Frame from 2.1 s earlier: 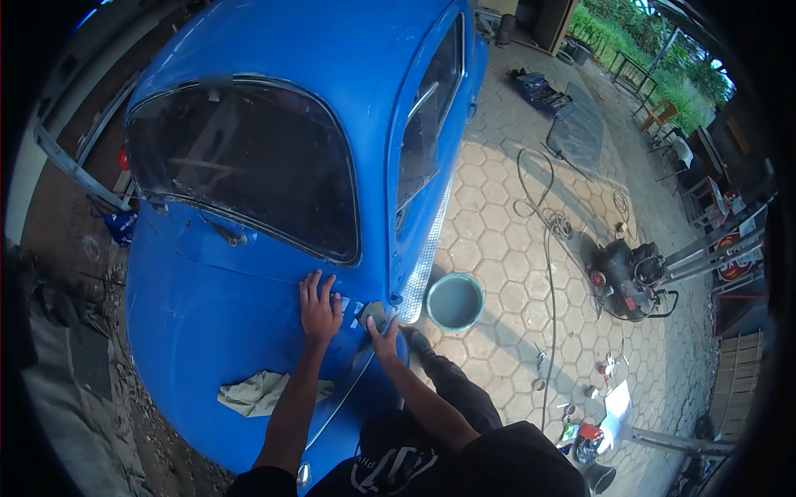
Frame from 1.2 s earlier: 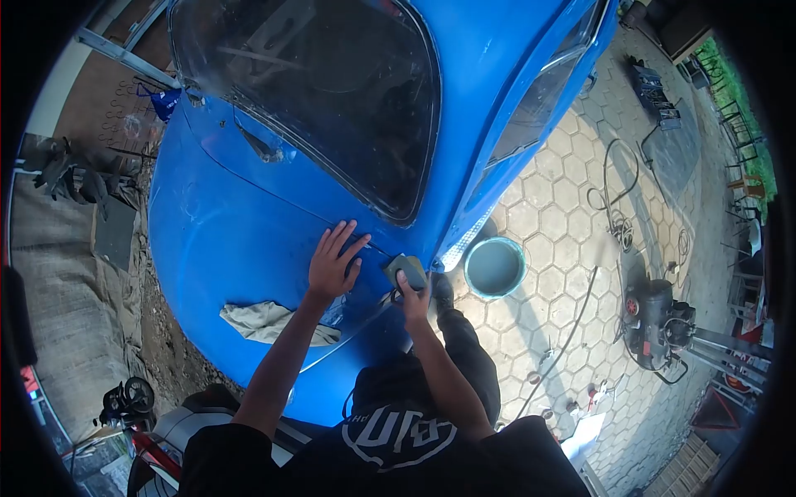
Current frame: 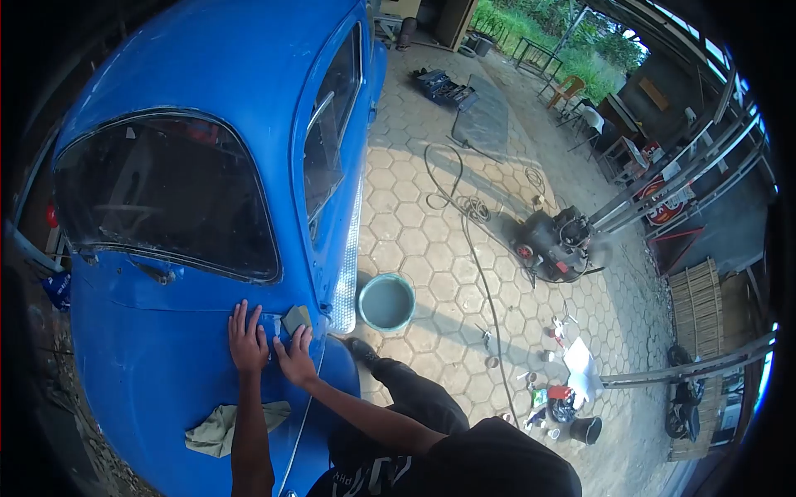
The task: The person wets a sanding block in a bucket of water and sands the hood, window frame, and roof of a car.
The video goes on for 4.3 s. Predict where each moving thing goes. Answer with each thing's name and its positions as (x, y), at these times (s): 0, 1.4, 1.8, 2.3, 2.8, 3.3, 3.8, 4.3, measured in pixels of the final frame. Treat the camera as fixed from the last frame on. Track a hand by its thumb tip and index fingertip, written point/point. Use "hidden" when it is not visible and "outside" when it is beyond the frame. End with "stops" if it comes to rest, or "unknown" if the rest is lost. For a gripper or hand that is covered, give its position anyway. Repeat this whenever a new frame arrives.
gray sandpaper pad: (296, 321) (318, 315) (282, 311) (271, 328) (269, 334) (294, 337) (294, 350) (293, 366)
left hand: (257, 327)/(258, 307) (256, 328)/(257, 306) (271, 367)/(254, 348) (284, 391)/(264, 381) (281, 390)/(263, 382) (414, 384)/(406, 387) (407, 349)/(405, 347) (420, 353)/(421, 352)
right hand: (272, 335)/(304, 322) (287, 316)/(318, 318) (273, 352)/(284, 313) (283, 348)/(261, 323) (274, 355)/(253, 330) (315, 350)/(288, 354) (318, 353)/(303, 371) (316, 365)/(309, 377)

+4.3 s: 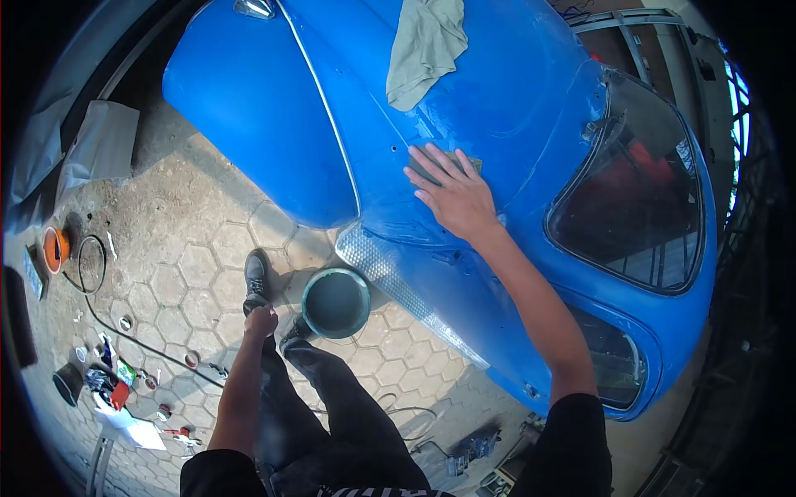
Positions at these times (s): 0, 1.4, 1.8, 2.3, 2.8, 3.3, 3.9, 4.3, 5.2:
gray sandpaper pad: (445, 168) (446, 187) (414, 153) (421, 179) (438, 190) (456, 186) (488, 200) (496, 195) (518, 194)
left hand: (274, 312)/(272, 312) (248, 315)/(247, 320) (250, 303)/(248, 306) (243, 293)/(242, 296) (230, 313)/(229, 317) (242, 280)/(240, 282) (238, 283)/(235, 286) (347, 255)/(354, 242) (522, 195)/(533, 172)
right hand: (418, 194)/(409, 171) (427, 188)/(464, 147) (398, 159)/(424, 114) (408, 182)/(426, 141) (425, 191)/(453, 147) (445, 213)/(500, 136) (470, 230)/(505, 146) (489, 226)/(525, 153) (663, 309)/(666, 293)

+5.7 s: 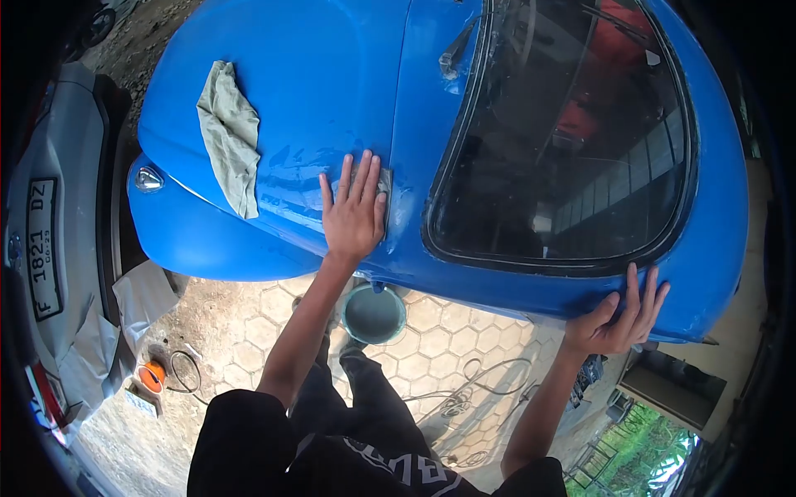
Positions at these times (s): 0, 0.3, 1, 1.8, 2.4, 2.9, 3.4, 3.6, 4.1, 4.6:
gray sandpaper pad: (373, 196) (369, 172) (372, 193) (374, 200) (371, 197) (356, 232) (356, 243) (368, 236) (323, 242) (353, 306)
left hand: (377, 202)/(369, 167) (374, 171)/(365, 136) (379, 192)/(378, 155) (377, 200)/(385, 164) (384, 206)/(396, 168) (364, 262)/(383, 218) (355, 268)/(372, 232) (374, 262)/(383, 215) (335, 237)/(340, 222) (347, 286)/(360, 268)
right hand: (620, 295)/(631, 264) (619, 294)/(631, 266) (620, 297)/(628, 263) (621, 300)/(633, 269) (620, 300)/(636, 268) (620, 302)/(639, 270) (614, 303)/(635, 271) (615, 302)/(635, 270) (460, 346)/(509, 351) (342, 312)/(369, 306)

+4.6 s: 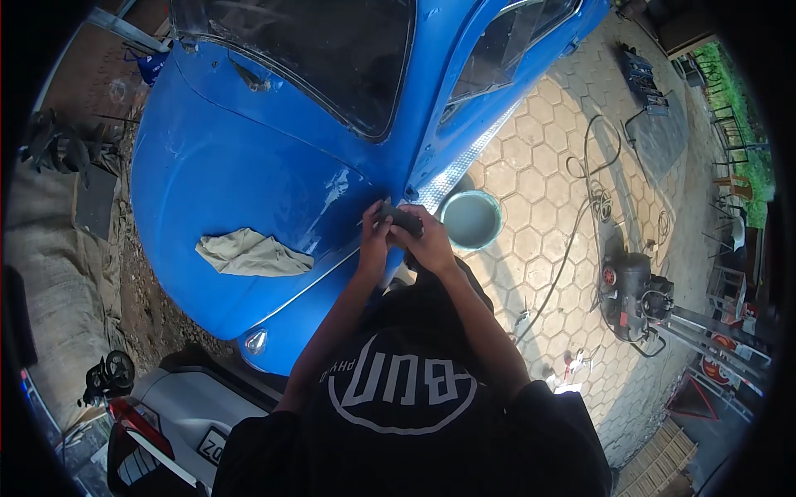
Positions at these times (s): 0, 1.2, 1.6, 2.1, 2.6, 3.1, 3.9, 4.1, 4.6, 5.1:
gray sandpaper pad: (400, 220) (366, 163) (357, 164) (346, 157) (338, 153) (325, 152) (308, 142) (266, 119) (301, 139) (313, 143)
left hand: (385, 216)/(381, 201) (383, 205)/(393, 207) (368, 211)/(380, 215) (260, 148)/(254, 139) stops
right hand: (393, 228)/(404, 207) (353, 160)/(357, 156) (352, 156)/(356, 153) (346, 150)/(350, 148) (335, 146)/(343, 139) (309, 142)/(316, 138) (299, 138)/(305, 130) (254, 114)/(261, 107) (291, 132)/(298, 126) (305, 135)/(313, 129)

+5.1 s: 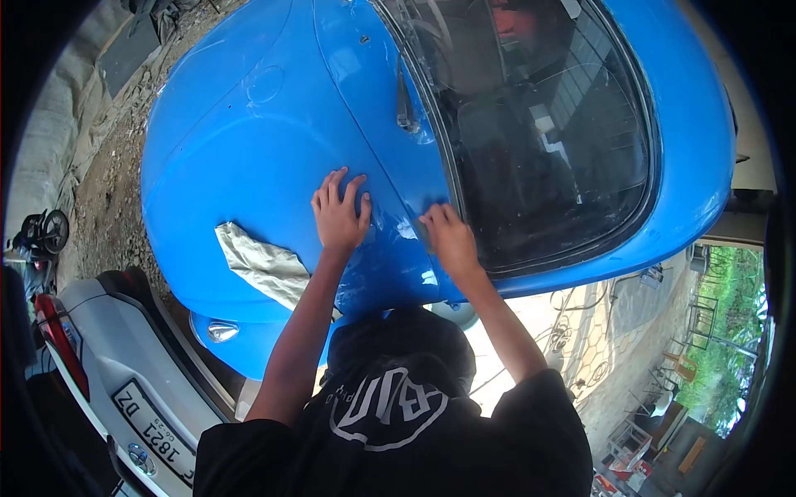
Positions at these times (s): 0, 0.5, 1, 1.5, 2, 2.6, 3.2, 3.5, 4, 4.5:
gray sandpaper pad: (425, 232) (475, 322) (600, 296) (597, 286) (539, 288) (532, 299) (585, 284) (620, 275) (631, 275) (518, 298)
left hand: (365, 194)/(361, 176) (367, 195)/(364, 177) (368, 225)/(364, 199) (370, 249)/(366, 224) unknown
right hand: (423, 218)/(433, 219) (474, 310)/(496, 302) (590, 298)/(614, 286) (550, 276)/(593, 266) (497, 288)/(541, 280) (530, 302)/(562, 306) (581, 277)/(624, 293) (614, 272)/(656, 281) (623, 269)/(665, 283) (512, 292)/(551, 287)

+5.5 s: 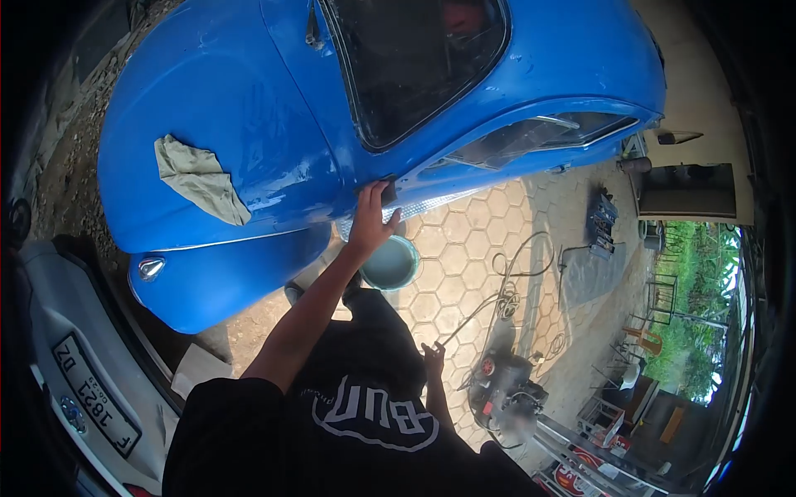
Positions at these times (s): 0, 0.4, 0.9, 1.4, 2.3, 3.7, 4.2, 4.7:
gray sandpaper pad: (384, 194) (381, 188) (384, 184) (378, 187) (370, 194) (372, 196) (374, 194) (396, 178)
left hand: (394, 211)/(385, 182) (387, 191)/(387, 183) (388, 188)/(390, 179) (384, 190)/(389, 181) (369, 197)/(372, 190) (377, 201)/(378, 188) (375, 194)/(377, 190) (395, 184)/(396, 180)
right hand: (420, 344)/(434, 341) (429, 322)/(435, 313) (432, 312)/(434, 303) (434, 322)/(435, 316) (428, 327)/(427, 320) (420, 334)/(420, 329) stops

